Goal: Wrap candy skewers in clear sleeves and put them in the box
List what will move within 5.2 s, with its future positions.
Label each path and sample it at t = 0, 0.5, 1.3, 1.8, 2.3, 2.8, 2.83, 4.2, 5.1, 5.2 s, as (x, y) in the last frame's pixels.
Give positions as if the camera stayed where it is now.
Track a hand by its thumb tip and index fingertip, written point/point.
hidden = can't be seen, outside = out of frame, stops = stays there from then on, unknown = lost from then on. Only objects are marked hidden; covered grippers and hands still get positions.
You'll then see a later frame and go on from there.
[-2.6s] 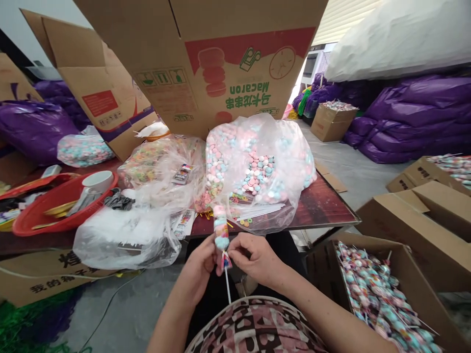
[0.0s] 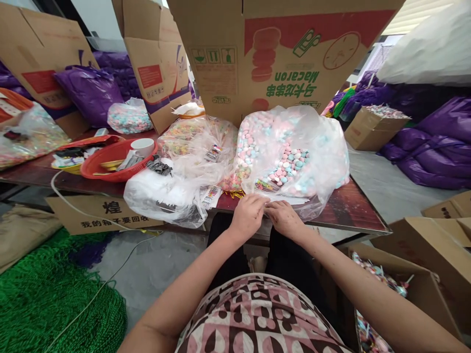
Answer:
large clear bag of pastel marshmallows: (289, 157) (299, 153) (305, 151) (288, 153) stops
left hand: (261, 205)/(271, 201) (255, 207)/(260, 207) (252, 212)/(256, 212) (255, 212)/(258, 208) (249, 201)/(252, 199) (251, 202)/(253, 203) (251, 202)/(253, 203) (249, 208)/(249, 201) (254, 213)/(256, 212) (254, 212)/(254, 213)
right hand: (269, 212)/(263, 213) (278, 197)/(272, 195) (269, 194)/(268, 197) (272, 191)/(269, 192) (258, 202)/(257, 203) (264, 200)/(261, 201) (265, 200)/(261, 200) (272, 208)/(269, 206) (268, 211)/(266, 212) (269, 210)/(266, 212)

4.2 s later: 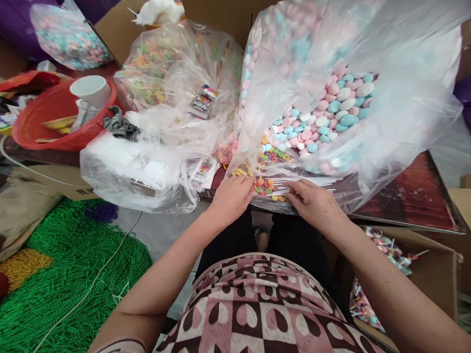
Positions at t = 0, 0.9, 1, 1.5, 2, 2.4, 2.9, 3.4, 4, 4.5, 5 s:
small colorful gummy candies: (265, 186) (264, 186) (264, 185) (249, 188) (249, 188) (249, 188) (249, 188) (249, 188) (249, 188) (261, 184) (259, 182)
left hand: (254, 192)/(255, 180) (261, 200)/(263, 196) (261, 199)/(261, 197) (222, 150)/(230, 146) (234, 141)/(229, 141) (236, 163)/(239, 164) (234, 150)/(229, 147) (217, 131)/(223, 135) (246, 169)/(257, 165) (251, 186)/(249, 184) (256, 182)/(256, 180)
right hand: (287, 192)/(283, 188) (281, 196)/(277, 196) (282, 195)/(278, 195) (282, 196)/(283, 201) (279, 159)/(289, 163) (226, 119)/(237, 123) (237, 143)/(237, 145) (236, 140)/(236, 144) (275, 180)/(272, 184) (270, 182)/(266, 178) (258, 189)/(258, 178)

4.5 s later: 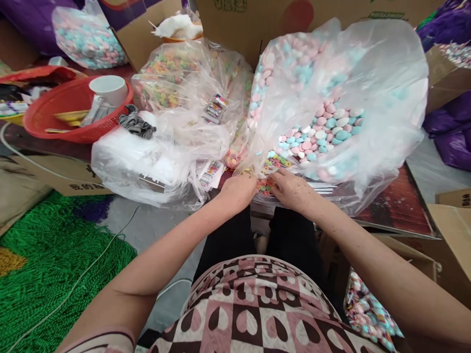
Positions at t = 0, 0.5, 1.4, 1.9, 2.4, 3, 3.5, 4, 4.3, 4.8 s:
small colorful gummy candies: (266, 185) (265, 183) (260, 185) (260, 185) (260, 185) (263, 184) (264, 184) (262, 182) (277, 172) (272, 126)
left hand: (257, 187)/(253, 186) (261, 184)/(260, 182) (245, 158)/(250, 157) (238, 136)/(239, 141) unknown
right hand: (273, 185)/(270, 181) (262, 191)/(262, 181) (284, 168)/(290, 170) (245, 118)/(252, 119) (244, 131)/(239, 131) (271, 184)/(265, 183) (273, 180)/(271, 180) (267, 180)/(266, 181) (273, 174)/(277, 174) (266, 126)/(272, 125)

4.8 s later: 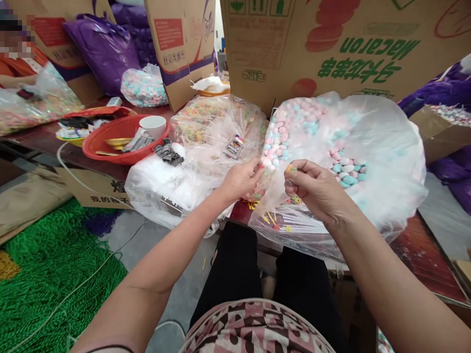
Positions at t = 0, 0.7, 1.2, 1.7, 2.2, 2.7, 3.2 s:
small colorful gummy candies: (288, 170) (264, 163) hidden hidden hidden hidden hidden
left hand: (263, 170)/(263, 168) (257, 174)/(254, 172) (282, 202)/(284, 198) (277, 223)/(275, 224) (265, 176)/(259, 179) (255, 172)/(253, 173) (265, 168)/(261, 167)
right hand: (285, 172)/(290, 171) (268, 163)/(261, 161) (290, 222)/(283, 224) (291, 219)/(286, 222) (290, 174)/(281, 168) (262, 165)/(257, 160) (288, 173)/(280, 169)

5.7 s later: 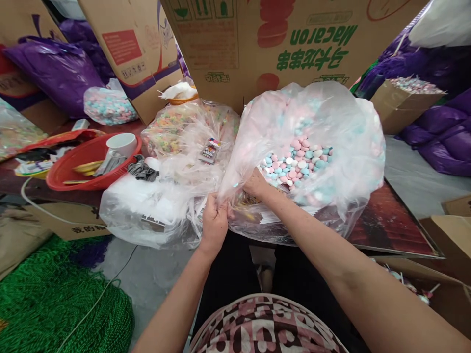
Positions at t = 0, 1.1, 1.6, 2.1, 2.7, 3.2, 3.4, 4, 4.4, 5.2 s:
large clear bag of pastel marshmallows: (303, 157) (319, 158) (325, 155) (314, 159) (313, 155) (316, 154) (316, 152) (320, 153) (335, 157) (340, 154)
left hand: (227, 199)/(225, 199) (277, 201)/(282, 191) (277, 201)/(280, 189) (277, 197)/(277, 187) (279, 197)/(279, 185) (281, 196)/(280, 189) (279, 195)/(278, 191) (279, 198)/(281, 191) (284, 211)/(281, 208) (287, 221)/(282, 218)

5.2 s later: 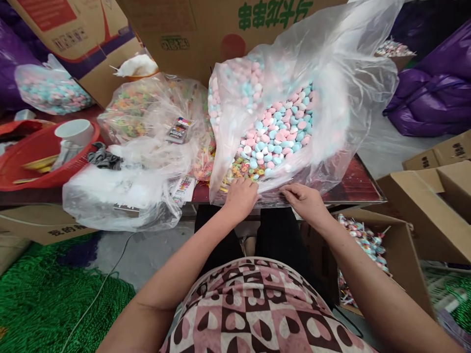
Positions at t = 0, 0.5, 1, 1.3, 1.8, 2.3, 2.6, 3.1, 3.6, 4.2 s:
white skewer stick: hidden hidden hidden (276, 186) (274, 180) (291, 181) (282, 211) (281, 215) (293, 219) (287, 164)
left hand: (258, 192)/(255, 191) (264, 198)/(260, 199) (259, 196)/(256, 195) (251, 186)/(250, 188) (250, 185)/(252, 189) (263, 191)/(264, 195) (274, 186)/(281, 179) (279, 184)/(282, 186) (260, 172)/(263, 170) (253, 163)/(252, 164)
right hand: (284, 190)/(278, 190) (280, 191)/(274, 187) (280, 191)/(274, 192) (280, 192)/(275, 193) (281, 179)/(280, 177) (292, 179)/(286, 176) (281, 194)/(275, 197) (275, 200)/(269, 205) (282, 194)/(273, 189) (280, 163)/(279, 163)

